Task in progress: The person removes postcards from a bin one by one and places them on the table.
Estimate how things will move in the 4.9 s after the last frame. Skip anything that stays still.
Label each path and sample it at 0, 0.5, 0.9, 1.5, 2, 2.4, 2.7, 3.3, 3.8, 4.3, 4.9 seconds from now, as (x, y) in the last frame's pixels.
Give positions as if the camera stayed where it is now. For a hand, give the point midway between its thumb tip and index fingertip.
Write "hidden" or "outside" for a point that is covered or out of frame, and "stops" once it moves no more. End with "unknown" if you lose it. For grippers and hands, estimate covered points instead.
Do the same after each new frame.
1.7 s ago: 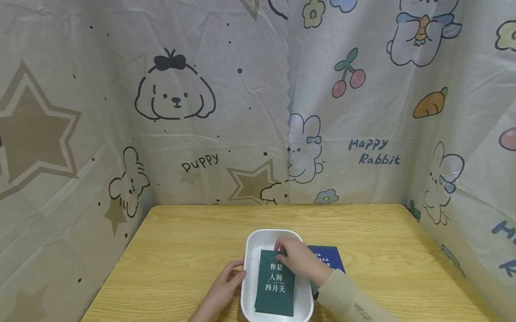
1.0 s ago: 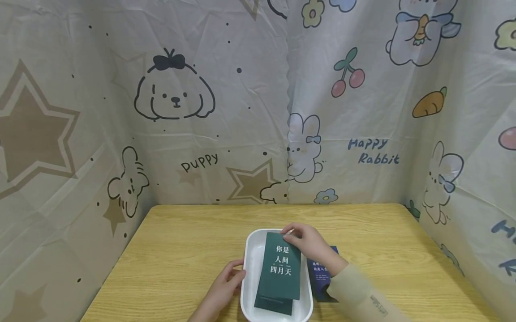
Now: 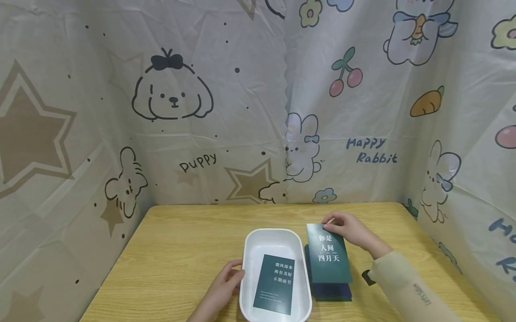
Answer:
green postcard with large white characters: (327, 252) (330, 257) (328, 263) (327, 265) stops
right hand: (315, 223) (317, 229) (313, 235) (313, 239) (313, 241) (313, 242) (313, 242) (314, 242) (306, 234) (277, 245) (269, 261)

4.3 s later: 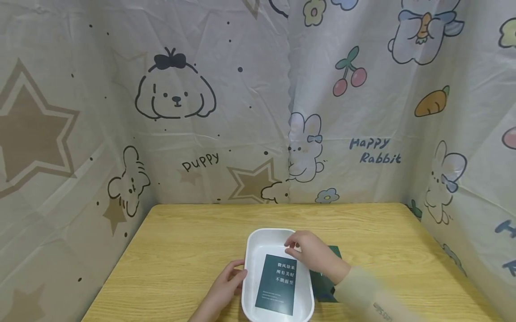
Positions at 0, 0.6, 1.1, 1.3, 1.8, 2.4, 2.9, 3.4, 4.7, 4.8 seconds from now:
green postcard with three lines of small white text: (277, 284) (277, 284) (276, 284) (276, 284) (277, 285) (278, 287) (277, 288) (277, 281) (333, 255) (334, 256)
right hand: (279, 246) (271, 262) (273, 266) (274, 266) (275, 266) (274, 267) (271, 256) (273, 247) (321, 226) (322, 227)

